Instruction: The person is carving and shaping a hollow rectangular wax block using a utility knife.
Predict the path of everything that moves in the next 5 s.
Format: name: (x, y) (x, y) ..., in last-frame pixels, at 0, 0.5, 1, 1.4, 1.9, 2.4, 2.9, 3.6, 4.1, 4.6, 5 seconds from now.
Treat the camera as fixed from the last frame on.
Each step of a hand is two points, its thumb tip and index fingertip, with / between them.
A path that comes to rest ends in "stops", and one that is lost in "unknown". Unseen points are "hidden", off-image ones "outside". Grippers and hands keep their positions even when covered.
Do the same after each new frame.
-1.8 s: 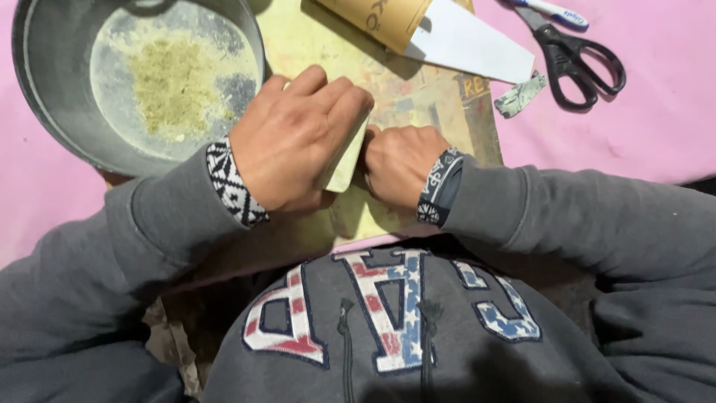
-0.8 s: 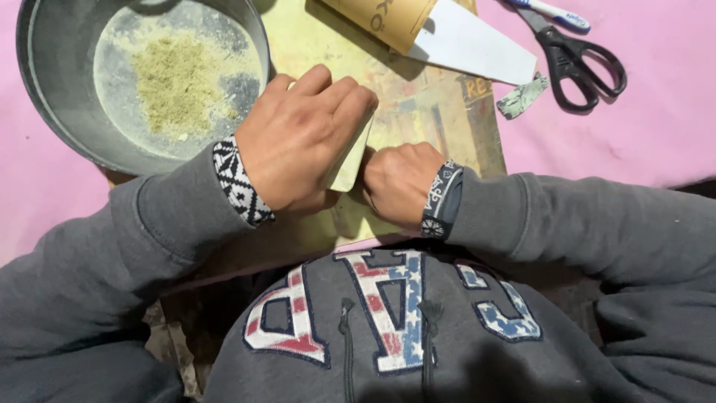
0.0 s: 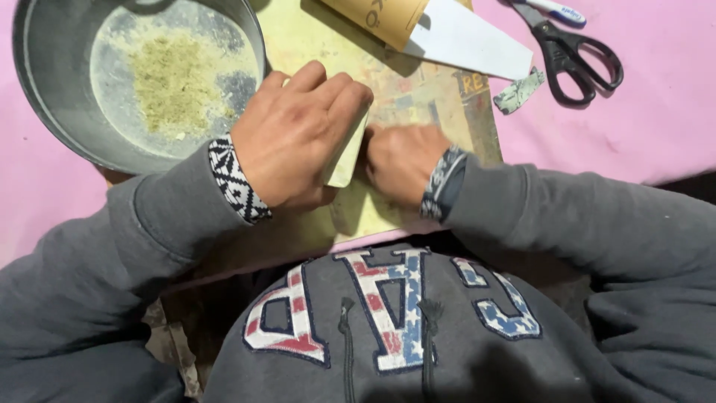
pale green hollow wax block: (346, 151) (346, 153) (312, 148) (137, 17) (136, 8) outside (135, 38) (208, 124) (144, 32) (180, 60) (154, 48)
red-handled utility knife: hidden hidden (362, 153) (317, 91) (328, 87) (408, 21) (327, 57) (438, 126) (474, 137) (436, 61) (384, 34)
left hand: (329, 182)/(362, 103) (329, 186)/(361, 102) (300, 194)/(311, 91) (191, 95)/(203, 55) (170, 85)/(194, 61) (123, 42)/(153, 9) (144, 89)/(99, 42) (262, 169)/(128, 97) (206, 104)/(168, 85) (164, 87)/outside (142, 37)/outside
right hand: (359, 157)/(377, 150) (364, 166)/(382, 163) (379, 157)/(398, 156) (333, 89)/(364, 106) (341, 87)/(371, 100) (318, 75)/outside (336, 73)/(318, 51) (422, 116)/(416, 128) (467, 143)/(461, 154) (276, 72)/(278, 52) (254, 38)/(252, 27)

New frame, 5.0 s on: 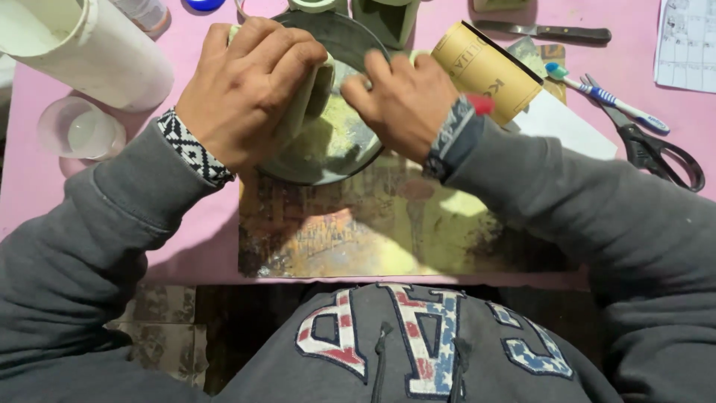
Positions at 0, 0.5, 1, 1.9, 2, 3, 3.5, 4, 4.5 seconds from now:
pale green hollow wax block: (304, 92) (298, 78) (311, 120) (365, 178) (386, 188) (417, 202) (419, 183) stops
red-handled utility knife: (475, 105) (471, 105) (473, 143) (488, 180) (485, 187) (437, 191) (552, 212) (556, 207) (554, 216)
left hand: (297, 83)/(311, 54) (290, 70)/(303, 46) (332, 179)/(270, 83) (354, 223)/(344, 130) (368, 230)/(378, 143) (396, 236)/(446, 151) (398, 215)/(436, 133) stops
right hand: (365, 93)/(367, 86) (373, 115)/(374, 107) (475, 165)/(482, 150) (492, 197)/(500, 196) (493, 203)/(506, 205) (447, 195)/(465, 194) (432, 181)/(454, 180) (432, 183)/(455, 178) (428, 200)/(452, 197)

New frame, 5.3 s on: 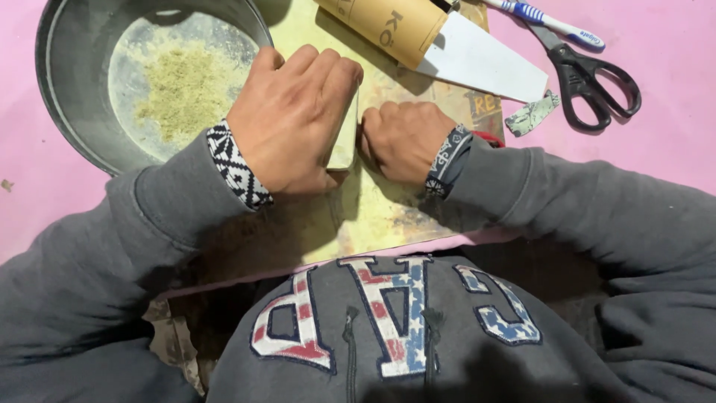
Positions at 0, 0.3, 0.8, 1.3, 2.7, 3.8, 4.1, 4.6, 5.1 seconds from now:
pale green hollow wax block: (345, 137) (345, 141) (345, 138) (344, 141) (339, 140) (130, 21) (142, 27) (142, 81) (155, 35)
red-handled utility knife: (486, 138) (486, 133) (486, 135) (484, 138) (519, 128) (430, 49) (440, 42) (397, 79) (424, 108)
left hand: (332, 175)/(349, 79) (334, 178)/(350, 82) (333, 176)/(350, 80) (332, 174)/(349, 80) (330, 187)/(340, 81) (169, 102)/(200, 79) (164, 104)/(197, 85) (209, 138)/(47, 45) (196, 112)/(190, 92)
right hand: (364, 138)/(381, 127) (365, 136)/(384, 123) (368, 130)/(385, 124) (368, 138)/(382, 128) (370, 129)/(400, 127) (333, 86)/(290, 35) (349, 95)/(303, 35) (401, 102)/(382, 73) (426, 127)/(420, 101)

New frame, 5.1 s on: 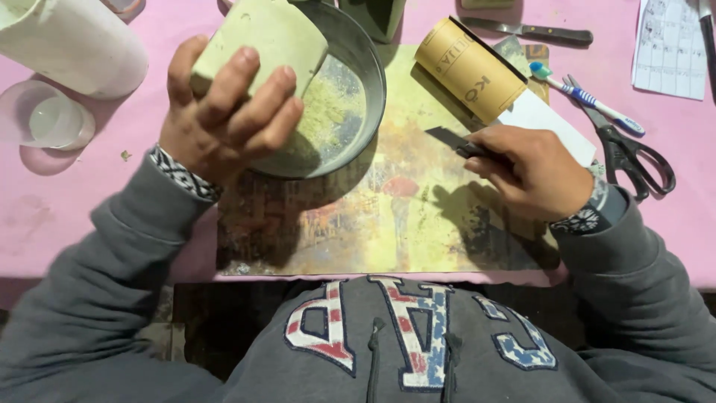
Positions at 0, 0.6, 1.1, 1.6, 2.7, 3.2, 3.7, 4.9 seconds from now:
pale green hollow wax block: (263, 54) (305, 87) (285, 42) (277, 37) (270, 29) (313, 120) (369, 198) (386, 205)
red-handled utility knife: (470, 150) (475, 107) (460, 94) (453, 103) (369, 124) (443, 139) (543, 215) (533, 208)
left hand: (273, 121)/(282, 104) (291, 136)/(292, 51) (295, 89)/(305, 64) (292, 95)/(309, 64) (272, 98)/(299, 85) (345, 171)/(258, 103) (385, 238)/(323, 178) (399, 250)/(345, 183)
right hand: (470, 166)/(467, 143) (353, 87)/(360, 77) (359, 92)/(354, 78) (350, 104)/(352, 89) (375, 133)/(387, 128) (451, 149)/(457, 153) (546, 203)/(531, 219) (532, 207)/(522, 219)

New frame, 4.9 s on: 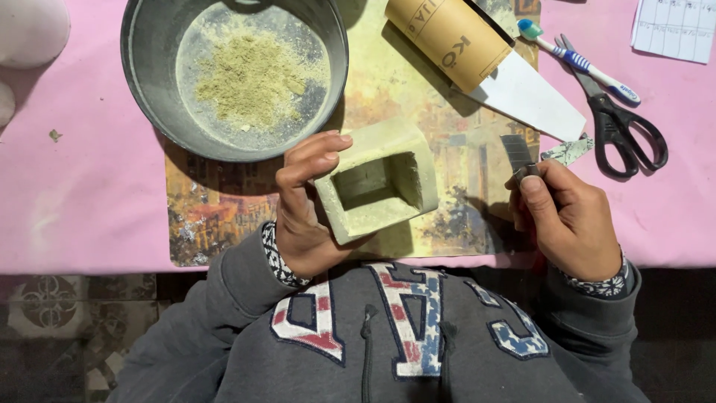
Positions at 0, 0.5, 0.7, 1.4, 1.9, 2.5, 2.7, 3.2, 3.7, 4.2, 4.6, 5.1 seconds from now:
pale green hollow wax block: (375, 181) (380, 186) (386, 192) (372, 190) (379, 193) (384, 165) (374, 131) (381, 113) (379, 113) (377, 111) (377, 113) (365, 130)
red-handled utility knife: (526, 179) (523, 180) (522, 180) (522, 179) (518, 180) (521, 179) (515, 182) (510, 183) (508, 185) (507, 183) (505, 185) (501, 184)
left hand: (390, 226)/(331, 159) (389, 230)/(344, 160) (391, 233)/(351, 165) (354, 238)/(333, 162) (363, 256)/(345, 129) (373, 227)/(381, 124) (384, 195)/(369, 105) (385, 175)/(366, 83) (385, 176)/(364, 87) (382, 177)/(367, 88) (380, 181)/(369, 86) (381, 186)/(366, 126)
right hand: (525, 178)/(514, 190) (522, 180)/(512, 191) (522, 181)/(512, 191) (522, 181)/(513, 191) (518, 183)/(512, 191) (523, 183)/(514, 194) (517, 188)/(511, 196) (511, 187)/(507, 197) (509, 189)/(506, 199) (507, 189)/(501, 197) stops

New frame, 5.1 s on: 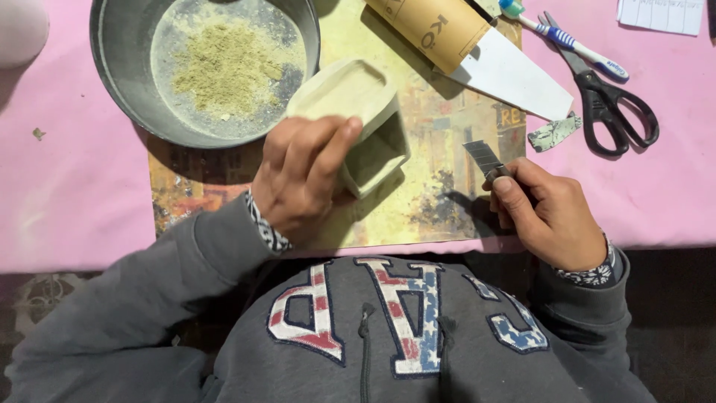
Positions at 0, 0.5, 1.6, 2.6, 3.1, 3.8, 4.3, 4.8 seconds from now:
pale green hollow wax block: (352, 123) (327, 129) (374, 163) (372, 164) (374, 170) stops
red-handled utility knife: (497, 176) (423, 188) hidden hidden hidden hidden hidden hidden
left hand: (371, 182)/(352, 120) (347, 185)/(355, 153) (370, 155)/(410, 101) (370, 148)/(406, 100) (371, 155)/(407, 108) stops
right hand: (498, 181)/(494, 189) (425, 192)/(433, 195) (392, 179)/(409, 184) (392, 178)/(402, 175) (393, 182)/(407, 179) (387, 188)/(403, 191) (386, 196)/(403, 195) (393, 188)/(411, 191)

